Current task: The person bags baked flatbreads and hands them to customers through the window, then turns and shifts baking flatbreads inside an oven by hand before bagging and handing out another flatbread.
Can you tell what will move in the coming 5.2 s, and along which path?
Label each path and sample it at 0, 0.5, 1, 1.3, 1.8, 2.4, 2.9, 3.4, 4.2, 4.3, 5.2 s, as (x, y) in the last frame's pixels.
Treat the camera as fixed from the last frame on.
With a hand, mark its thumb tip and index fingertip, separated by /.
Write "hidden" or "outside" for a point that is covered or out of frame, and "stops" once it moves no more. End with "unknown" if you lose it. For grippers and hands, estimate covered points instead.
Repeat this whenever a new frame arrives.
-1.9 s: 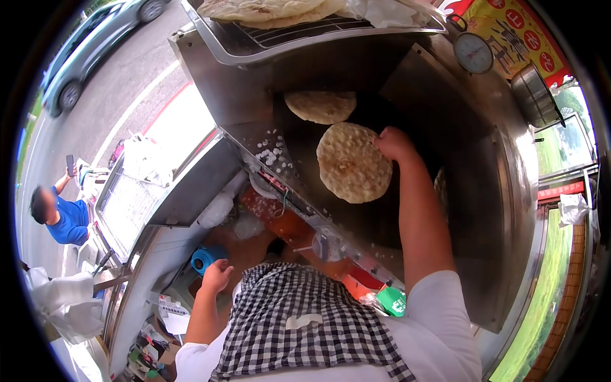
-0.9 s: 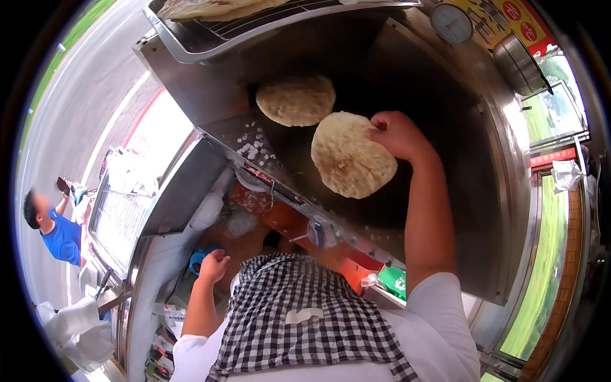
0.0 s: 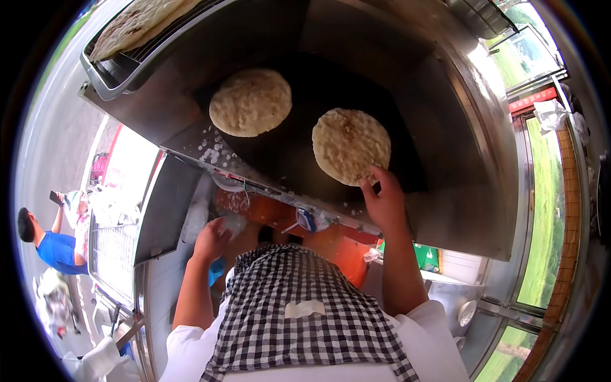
round flatbread with a brown spot: (351, 146) (356, 149) (355, 156) (344, 167) (357, 171) (454, 199) stops
round flatbread: (250, 102) (250, 102) (250, 102) (250, 102) (250, 102) (250, 102) (250, 102) (250, 102) (312, 152) (315, 153) (341, 164)
left hand: (230, 233)/(224, 221) (237, 243)/(230, 228) (242, 241)/(236, 224) (244, 240)/(241, 222) (247, 241)/(244, 222) (262, 243)/(259, 222) (277, 243)/(274, 222) (276, 220)/(267, 198) (321, 166)/(315, 136) (321, 169)/(318, 139) (316, 168)/(341, 156)
right hand: (364, 182)/(375, 170) (343, 183)/(359, 162) (329, 187)/(350, 164) (310, 197)/(329, 168) (316, 194)/(334, 167) (326, 215)/(345, 186) (339, 225)/(353, 196) (352, 239)/(351, 221) (342, 238)/(346, 224) stops

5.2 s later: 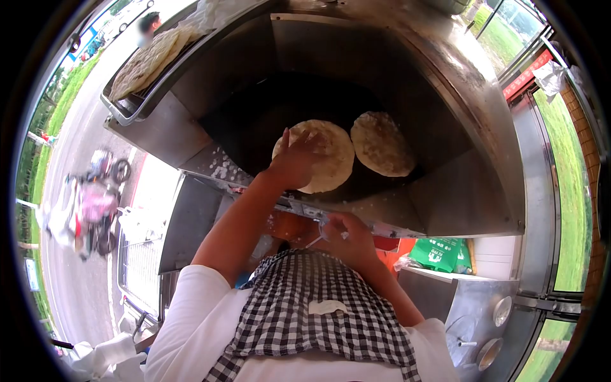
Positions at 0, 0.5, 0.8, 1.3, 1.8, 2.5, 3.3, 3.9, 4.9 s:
left hand: (304, 168)/(326, 154) (272, 140)/(284, 132) (206, 133)/(254, 114) outside outside outside (214, 182)/(221, 177) (208, 190)/(215, 185) (230, 185)/(228, 175)
right hand: (328, 228)/(332, 216) (332, 226)/(335, 216) (323, 224)/(327, 213) (320, 223)/(323, 214) (318, 225)/(321, 215) (318, 232)/(320, 224) (317, 238)/(319, 230) (304, 241)/(311, 227) (306, 230)/(311, 221)

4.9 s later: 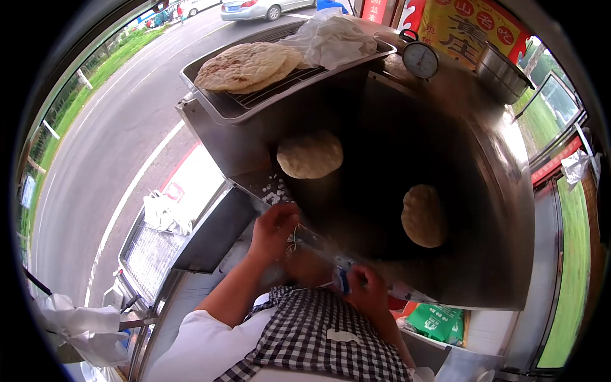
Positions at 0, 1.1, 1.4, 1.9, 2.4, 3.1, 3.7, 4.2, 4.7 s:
round pale flatbread: (309, 155) (317, 165) (320, 169) (328, 174) (320, 178) (322, 185) (329, 191) (323, 189) (338, 168)
left hand: (296, 219)/(294, 209) (341, 176)/(335, 158) (352, 186)/(346, 170) (316, 192)/(315, 175) (252, 208)/(249, 194) (236, 230)/(232, 216) (232, 231)/(227, 217) (243, 224)/(240, 210) (266, 219)/(263, 204)
right hand: (350, 277)/(355, 270) (364, 281)/(369, 277) (369, 286)/(374, 280) (367, 278)/(372, 275) (366, 228)/(371, 220) (350, 169)/(359, 166) (350, 173)/(360, 173) (343, 175)/(350, 175) (385, 164)/(383, 166)

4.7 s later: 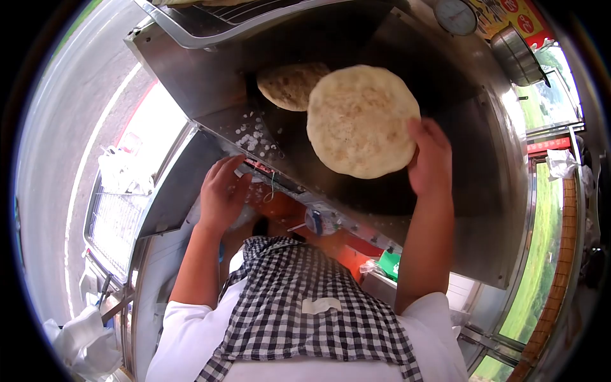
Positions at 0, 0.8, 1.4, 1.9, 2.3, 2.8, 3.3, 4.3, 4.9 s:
round pale flatbread: (363, 121) (381, 164) (387, 169) (415, 189) stops
round browned flatbread: (290, 86) (290, 86) (290, 86) (305, 105) (306, 109) (312, 120) (315, 129) (331, 143) (349, 150)
left hand: (247, 177)/(242, 157) (341, 174)/(345, 146) (339, 164)/(342, 145) (312, 131)/(309, 114) (317, 130)/(313, 112) (305, 142)/(316, 122) (297, 134)/(302, 114) (327, 125)/(329, 107) (325, 129)/(327, 118)
right hand: (409, 122)/(403, 122) (373, 201)/(385, 181) (354, 207)/(371, 185) (371, 214)/(382, 195) (376, 220)/(381, 207) (368, 226)/(371, 215) (366, 229)/(367, 218) (363, 238)/(366, 230) (361, 241)/(364, 232)

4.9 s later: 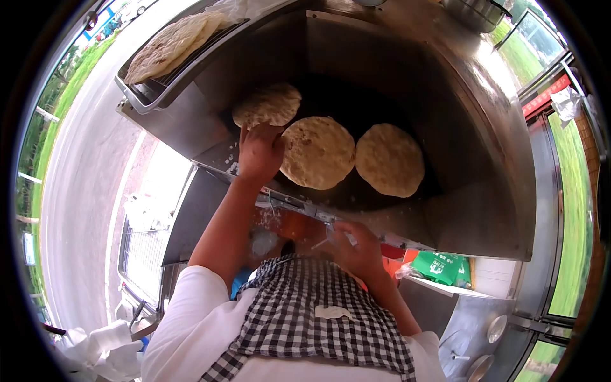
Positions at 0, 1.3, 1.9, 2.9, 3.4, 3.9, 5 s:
round browned flatbread: (316, 153) (332, 139) (315, 150) (169, 46) stops
round dimpled flatbread: (266, 106) (266, 106) (266, 106) (266, 106) (266, 106) (266, 106) (402, 162)
left hand: (281, 139)/(280, 129) (320, 130)/(322, 125) (321, 126)/(317, 123) (123, 76)/(108, 79) (145, 68)/(121, 61) (233, 132)/(228, 122) (395, 181)/(405, 166)
right hand: (338, 234)/(340, 225) (355, 244)/(356, 235) (359, 247)/(360, 239) (341, 241)/(342, 233) (340, 237)/(340, 230) (344, 232)/(346, 224) (353, 234)/(357, 224)

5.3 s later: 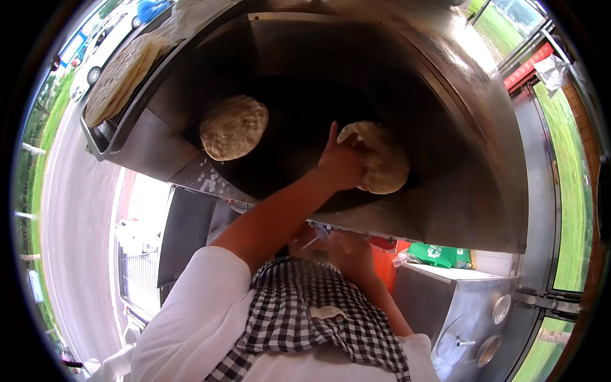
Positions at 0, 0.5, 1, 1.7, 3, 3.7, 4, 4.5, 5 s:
round dimpled flatbread: (373, 158) (381, 147) stops
round dimpled flatbread: (234, 127) (234, 127) (232, 136) (301, 161) (348, 165) stops
left hand: (362, 169)/(368, 156) (289, 146)/(283, 129) (255, 135)/(244, 121) (305, 176)/(313, 165) (230, 176)/(229, 174) (247, 212)/(248, 210) (277, 233)/(279, 231) (253, 259)/(253, 256) (224, 276)/(222, 270)
right hand: (333, 243)/(335, 232) (327, 240)/(329, 232) (315, 243)/(316, 236) (327, 244)/(329, 235) (303, 259)/(307, 251) (320, 276)/(321, 265) (344, 285)/(346, 276) (332, 288)/(334, 277) (285, 301)/(288, 292)

